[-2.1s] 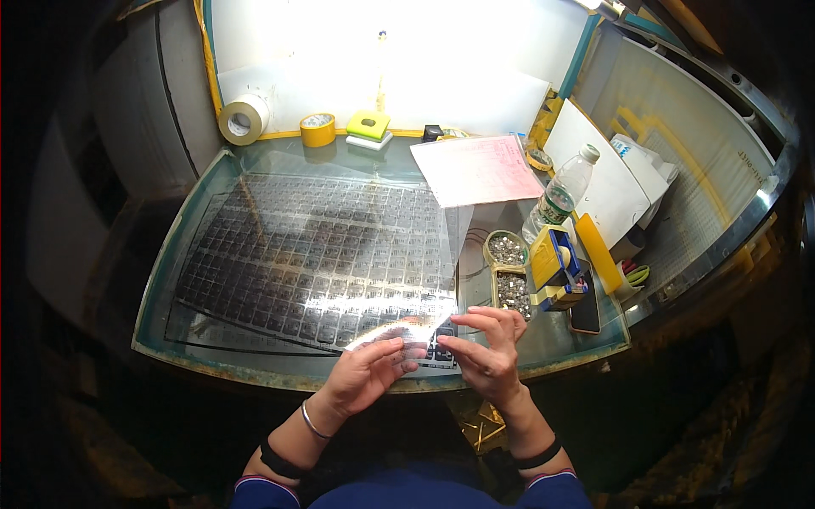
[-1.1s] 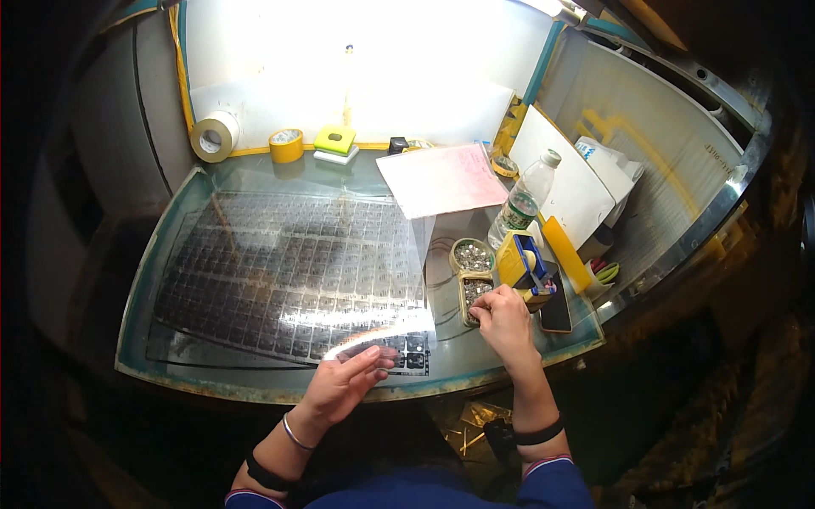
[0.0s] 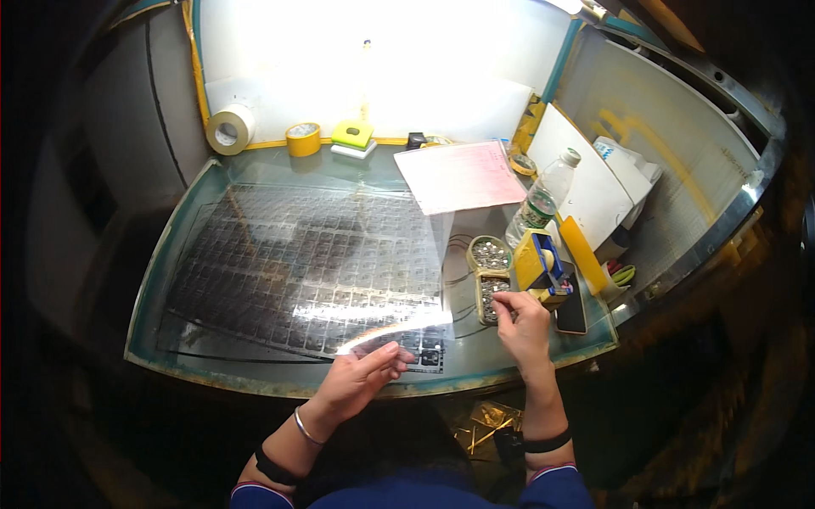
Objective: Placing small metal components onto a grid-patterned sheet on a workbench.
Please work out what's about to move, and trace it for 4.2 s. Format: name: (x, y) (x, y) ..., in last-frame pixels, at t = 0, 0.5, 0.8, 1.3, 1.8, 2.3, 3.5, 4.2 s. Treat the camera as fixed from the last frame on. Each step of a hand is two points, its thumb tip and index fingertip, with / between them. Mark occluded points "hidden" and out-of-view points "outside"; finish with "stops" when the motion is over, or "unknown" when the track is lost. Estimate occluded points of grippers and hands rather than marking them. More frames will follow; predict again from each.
small metal pin: (493, 296) (404, 356) (405, 358) (404, 359) (403, 356) hidden hidden hidden
right hand: (498, 304)/(497, 298) (413, 360)/(411, 351) (413, 361)/(413, 354) (412, 363)/(416, 352) (414, 362)/(414, 351) (413, 383)/(407, 358) (411, 369)/(407, 363) (426, 371)/(428, 354)

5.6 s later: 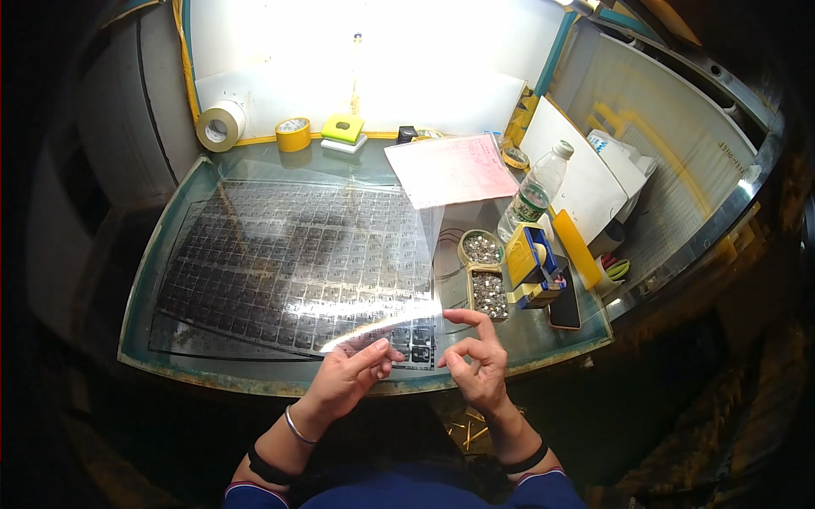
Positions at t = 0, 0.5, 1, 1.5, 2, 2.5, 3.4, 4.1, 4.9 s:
strip of clear yellowish tape: hidden hidden hidden hidden hidden hidden hidden (545, 273) (553, 300)
right hand: (451, 359)/(445, 363) (464, 358)/(445, 361) (451, 355)/(444, 357) (464, 357)/(437, 349) (522, 360)/(521, 372) (502, 412)/(489, 360) (534, 385)/(506, 338) (556, 279)/(560, 275) (551, 305)/(558, 294)

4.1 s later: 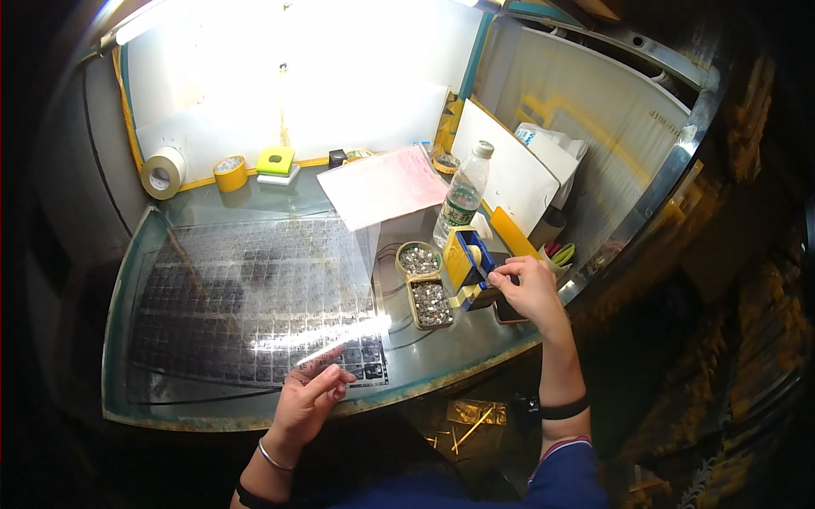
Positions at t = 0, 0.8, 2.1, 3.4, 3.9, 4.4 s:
strip of clear yellowish tape: (484, 272) (497, 297) (379, 350) hidden hidden hidden
strip of clear yellowish tape: hidden hidden hidden (489, 270) (486, 275) (494, 296)
right hand: (495, 276)/(500, 272) (496, 302)/(501, 290) (384, 361)/(387, 357) (501, 270)/(504, 267) (493, 272)/(499, 271) (491, 302)/(500, 295)

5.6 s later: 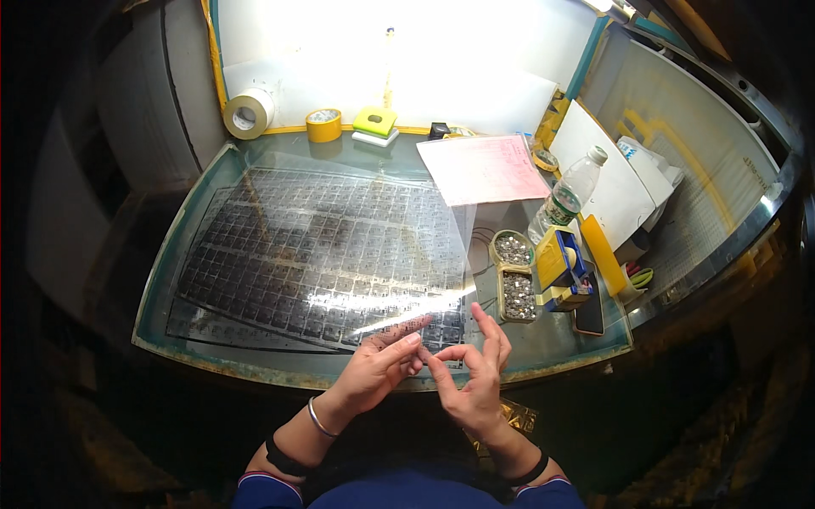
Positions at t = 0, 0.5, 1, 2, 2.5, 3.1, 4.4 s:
transparent grid-patterned film sheet: (344, 261) (344, 259) (343, 261) (323, 321) (343, 207) (358, 238) (355, 240)
left hand: (412, 338)/(429, 323) (411, 336)/(431, 322) (411, 336)/(430, 325) (420, 447)/(437, 433) (300, 345)/(294, 310) (404, 339)/(420, 325) (401, 340)/(419, 327)
right hand: (432, 363)/(446, 358) (459, 348)/(448, 360) (446, 344)/(429, 376) (473, 300)/(476, 274) (523, 299)/(528, 280) (441, 339)/(433, 326) (523, 296)/(522, 296)

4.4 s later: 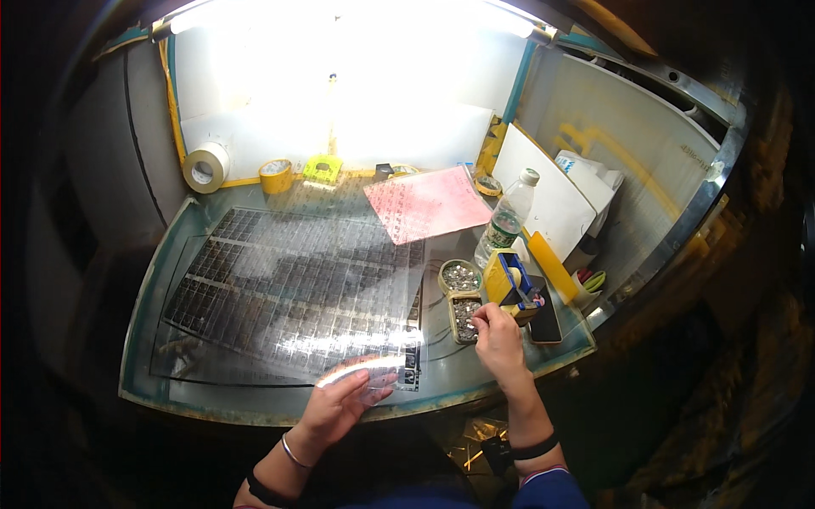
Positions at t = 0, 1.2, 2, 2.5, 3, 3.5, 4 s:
small metal pin: (472, 319) (400, 366) (413, 358) (405, 384) (403, 376) (401, 367) (402, 358)
right hand: (476, 319)/(475, 319) (418, 374)/(407, 363) (421, 365)/(421, 356) (417, 393)/(410, 383) (452, 413)/(444, 400) (409, 373)/(410, 366) (417, 368)/(409, 358)

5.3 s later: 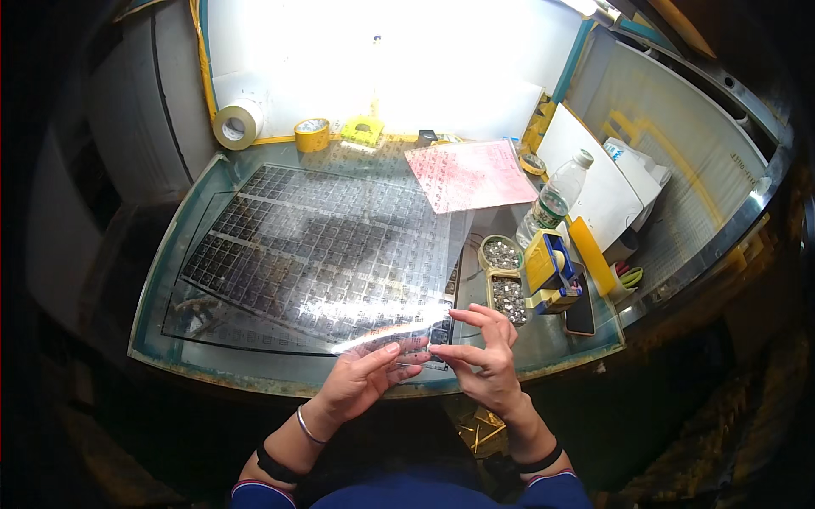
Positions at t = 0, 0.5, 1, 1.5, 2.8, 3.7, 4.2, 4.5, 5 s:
left hand: (395, 346)/(412, 330) (395, 348)/(414, 338) (400, 350)/(416, 337) (397, 348)/(412, 344) stops
right hand: (447, 359)/(437, 349) (452, 344)/(449, 339) (509, 310)/(512, 305) stops

